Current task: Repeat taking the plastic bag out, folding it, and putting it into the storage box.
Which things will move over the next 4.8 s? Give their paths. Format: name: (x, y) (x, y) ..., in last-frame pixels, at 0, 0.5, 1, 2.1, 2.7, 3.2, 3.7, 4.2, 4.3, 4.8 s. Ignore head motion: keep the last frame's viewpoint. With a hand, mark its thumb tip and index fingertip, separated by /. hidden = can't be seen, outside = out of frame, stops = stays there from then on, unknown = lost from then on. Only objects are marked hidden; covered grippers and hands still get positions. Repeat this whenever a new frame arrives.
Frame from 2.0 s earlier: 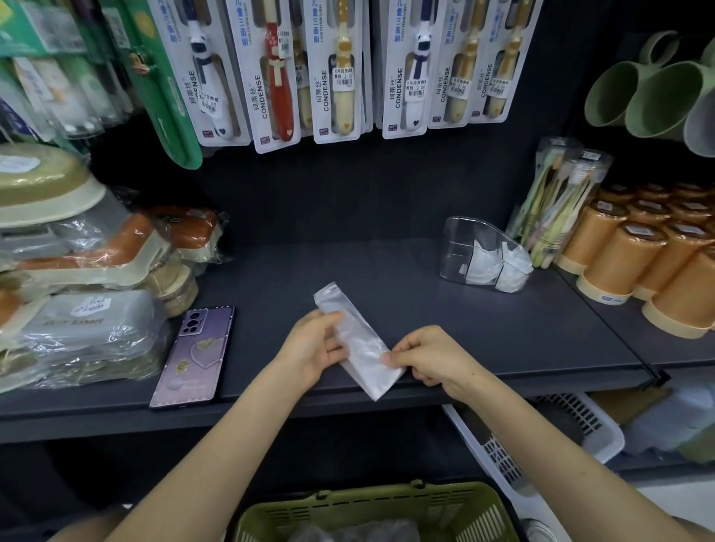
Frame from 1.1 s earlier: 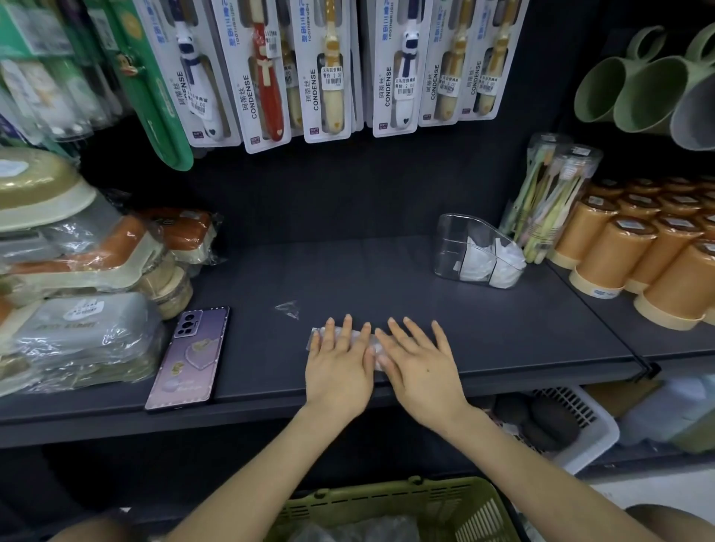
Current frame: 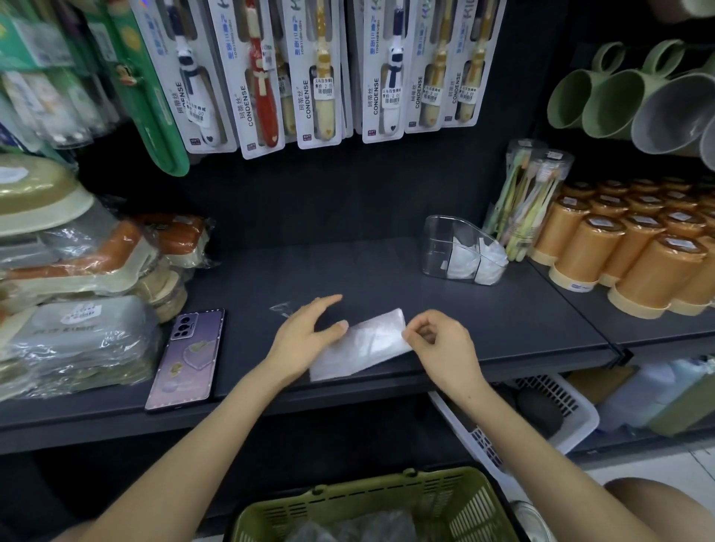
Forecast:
translucent plastic bag: (360, 345) (366, 335) (367, 351) (472, 284) (479, 229) (463, 261) (467, 272) (466, 274) (464, 276) (475, 263)
clear plastic storage box: (463, 251) (463, 251) (463, 251) (463, 251) (459, 254) (460, 256) (457, 266) (457, 266) (456, 267) (468, 260)
left hand: (346, 323)/(344, 294) (363, 338)/(368, 327) (342, 314)/(361, 319) (451, 298)/(446, 279) (449, 244)/(429, 221) (450, 278)/(438, 230) (455, 295)/(439, 241) (453, 293)/(441, 241) (453, 293)/(440, 242) (458, 267)/(449, 234)
right hand: (407, 331)/(407, 335) (382, 310)/(386, 297) (381, 330)/(372, 322) (480, 286)/(479, 293) (484, 227)/(487, 229) (480, 261)/(479, 262) (457, 280)/(464, 269) (458, 281)/(469, 262) (455, 286)/(461, 265) (516, 305)/(522, 306)

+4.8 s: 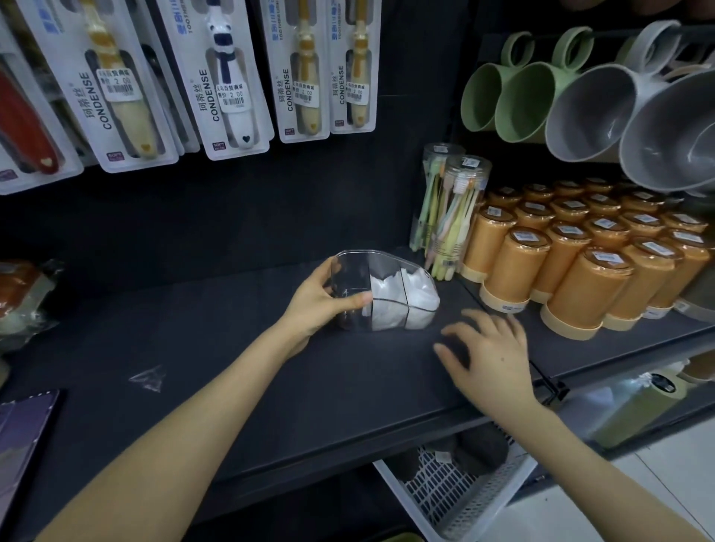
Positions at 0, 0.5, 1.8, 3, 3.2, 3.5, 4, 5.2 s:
left hand: (370, 301)/(354, 264) (355, 311)/(321, 276) outside/(169, 521) outside outside (10, 535)/outside (134, 480)/(134, 493) outside
right hand: (439, 344)/(448, 340) (440, 357)/(448, 352) outside (376, 426)/(356, 411) (294, 506)/(288, 472) (295, 494)/(285, 513) (197, 497)/(185, 479) outside

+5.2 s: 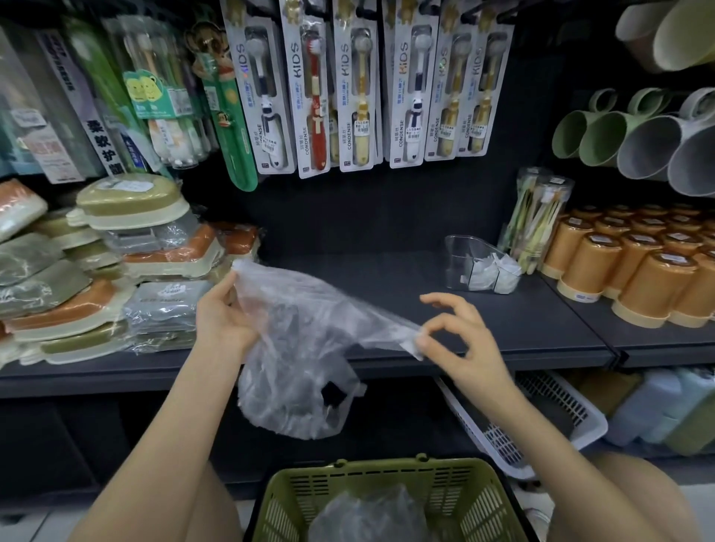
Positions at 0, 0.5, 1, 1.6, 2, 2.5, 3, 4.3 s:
translucent plastic bag: (307, 344) (333, 356) (346, 344) (388, 325) (374, 290) (366, 292) (377, 307) (391, 317)
left hand: (250, 268)/(259, 265) (263, 278)/(266, 278) (277, 272)/(280, 270) (346, 312)/(345, 316) (326, 293)/(321, 302) (312, 290)/(328, 304) (307, 296)/(306, 300) (309, 336)/(320, 330)
right hand: (414, 338)/(415, 347) (453, 342)/(447, 346) (476, 337)/(470, 325) (390, 242)/(393, 253) (379, 217)/(386, 208) (393, 342)/(399, 339) (447, 331)/(448, 320) (492, 337)/(509, 326)

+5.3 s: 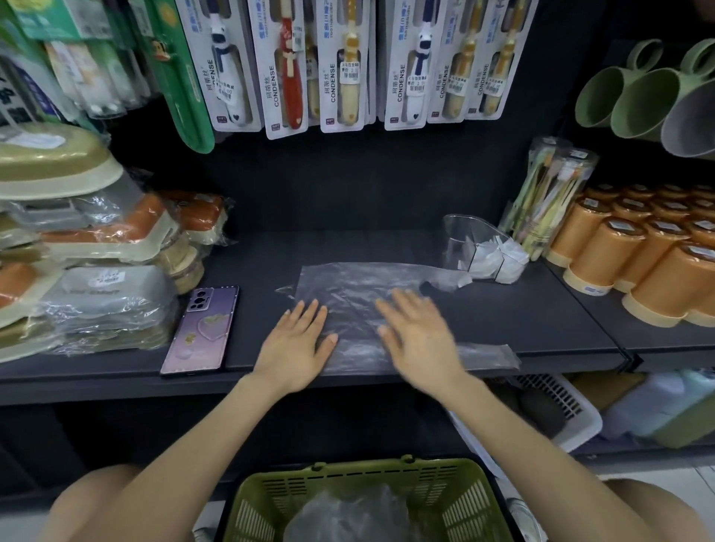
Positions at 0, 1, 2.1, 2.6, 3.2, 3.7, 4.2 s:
translucent plastic bag: (366, 316) (356, 326) (355, 332) (353, 329) (365, 326) (373, 325) (381, 329)
left hand: (335, 329)/(322, 299) (315, 284)/(304, 261) (281, 315)/(285, 341) (285, 303)/(279, 311) (330, 327)/(325, 293) (350, 344)/(333, 295) (350, 346)/(338, 298)
right hand: (384, 324)/(384, 311) (400, 273)/(398, 261) (377, 299)/(415, 314) (379, 309)/(386, 316) (380, 301)/(385, 307) (433, 273)/(437, 266) (425, 334)/(423, 305)

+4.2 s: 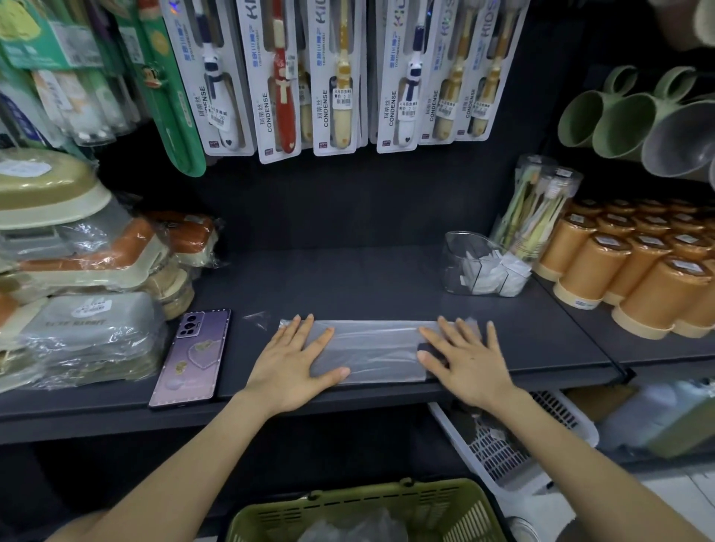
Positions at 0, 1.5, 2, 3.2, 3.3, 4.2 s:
translucent plastic bag: (378, 350) (355, 333) (368, 333) stops
left hand: (347, 370)/(333, 318) (300, 321)/(296, 337) (340, 333)/(335, 317) (334, 335)/(326, 305) stops
right hand: (422, 354)/(418, 323) (391, 325)/(403, 338) (385, 325)/(401, 337) (426, 327)/(425, 309) (433, 317)/(431, 296) (413, 325)/(419, 315)

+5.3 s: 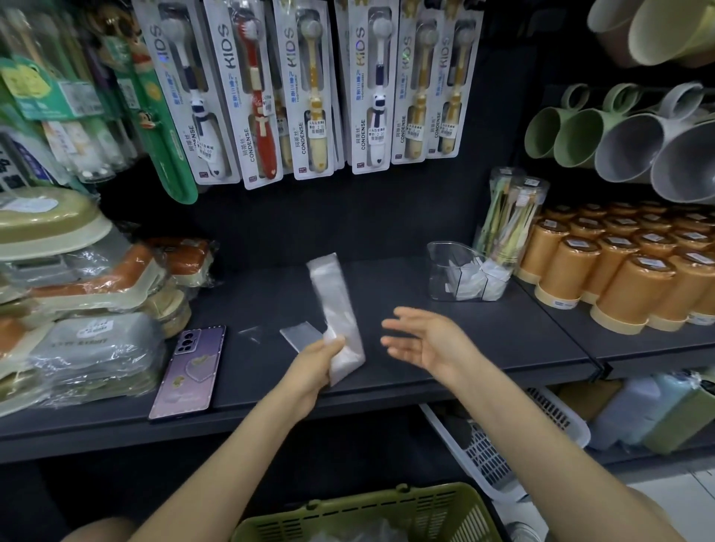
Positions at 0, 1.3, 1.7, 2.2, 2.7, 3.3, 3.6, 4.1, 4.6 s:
translucent plastic bag: (336, 321) (356, 362) (374, 361) (372, 350) (382, 350) (368, 344) (371, 345) (374, 349) (380, 354)
left hand: (345, 338)/(358, 341) (317, 320)/(308, 308) (362, 351)/(361, 327) (360, 344)/(357, 317) (354, 357)/(364, 333) (349, 336)/(342, 311) (370, 347)/(373, 344) (370, 351)/(379, 338) (360, 338)/(375, 334)
right hand: (395, 323)/(389, 314) (387, 368)/(392, 371) (396, 352)/(394, 353) (388, 361)/(380, 333) (410, 359)/(406, 328) (408, 338)/(408, 346) (406, 317)/(414, 321) (383, 344)/(381, 340) (387, 337)/(381, 329)

